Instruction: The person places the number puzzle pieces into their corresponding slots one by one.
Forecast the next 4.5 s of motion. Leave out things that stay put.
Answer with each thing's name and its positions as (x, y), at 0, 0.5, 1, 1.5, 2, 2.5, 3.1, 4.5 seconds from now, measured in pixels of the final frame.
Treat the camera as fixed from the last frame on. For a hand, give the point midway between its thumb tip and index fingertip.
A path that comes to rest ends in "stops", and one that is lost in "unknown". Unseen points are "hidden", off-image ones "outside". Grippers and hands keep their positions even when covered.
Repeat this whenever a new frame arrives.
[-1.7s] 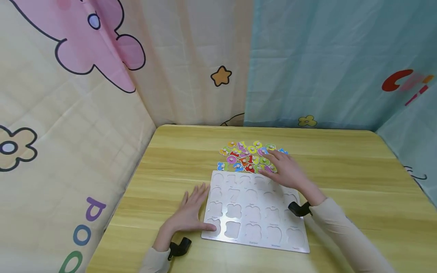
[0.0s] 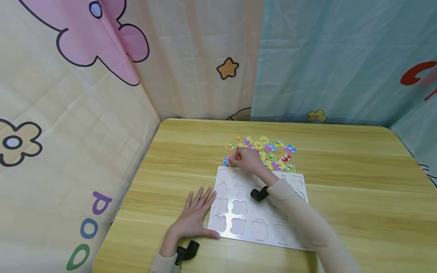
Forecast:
pink number 0 puzzle piece: (231, 160) (224, 173) stops
orange number 1 puzzle piece: (250, 156) (250, 156) (250, 156) (250, 156) (250, 156) (250, 156) (249, 156) (241, 174)
right hand: (232, 161) (223, 175) (223, 175) (223, 176) (223, 175) (226, 172) (250, 157) (239, 174)

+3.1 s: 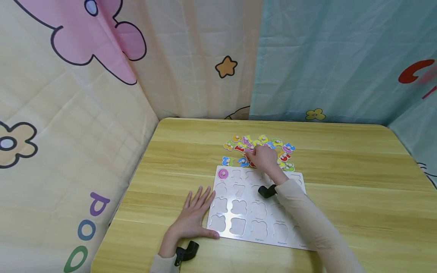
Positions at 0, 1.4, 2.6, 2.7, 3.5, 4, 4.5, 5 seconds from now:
orange number 1 puzzle piece: (249, 155) (240, 173) (236, 174) stops
right hand: (249, 157) (239, 174) (234, 176) stops

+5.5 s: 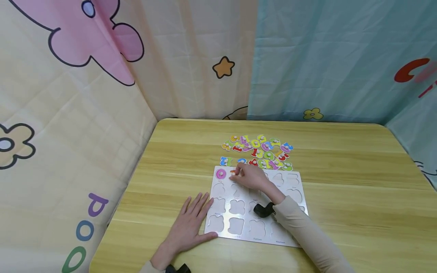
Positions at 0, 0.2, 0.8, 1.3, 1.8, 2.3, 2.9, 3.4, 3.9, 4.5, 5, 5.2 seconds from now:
blue number 2 puzzle piece: (242, 161) (242, 161) (242, 161) (241, 161) (245, 163) (248, 172) (247, 175) stops
right hand: (233, 178) (238, 173) (246, 163) (240, 163) (245, 164) (248, 174) (247, 177) (247, 177) (251, 173) (285, 161) (288, 166) (288, 166)

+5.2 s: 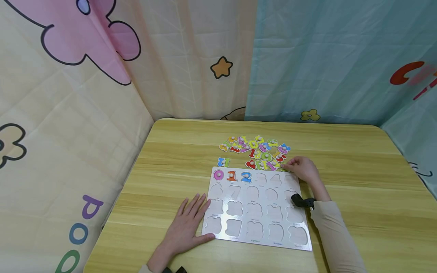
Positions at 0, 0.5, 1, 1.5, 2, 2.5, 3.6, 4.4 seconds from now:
green number 3 puzzle piece: (285, 167) (284, 164) (267, 176) (261, 178) stops
right hand: (285, 167) (285, 165) (267, 174) (261, 178) (260, 179) (260, 179) (249, 167) (249, 164)

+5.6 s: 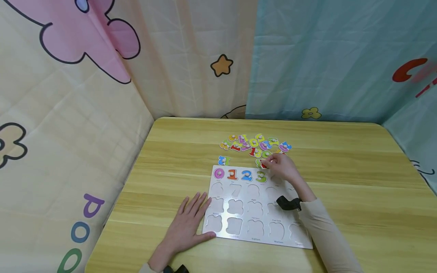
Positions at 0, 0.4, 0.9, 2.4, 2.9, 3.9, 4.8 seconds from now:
red number 4 puzzle piece: (264, 164) (271, 164) (274, 171) (276, 178) stops
right hand: (264, 164) (269, 165) (275, 170) (274, 179) (274, 179) (265, 165) (241, 158)

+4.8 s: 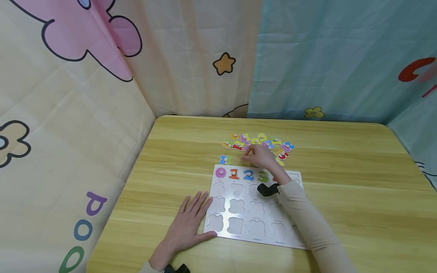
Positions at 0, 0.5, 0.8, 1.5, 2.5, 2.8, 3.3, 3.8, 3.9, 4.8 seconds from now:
yellow number 5 puzzle piece: (262, 137) (262, 137) (262, 137) (261, 137) (271, 142) (285, 163) (293, 177) stops
right hand: (243, 158) (260, 149) (266, 146) (263, 138) (271, 145) (287, 165) (294, 178) stops

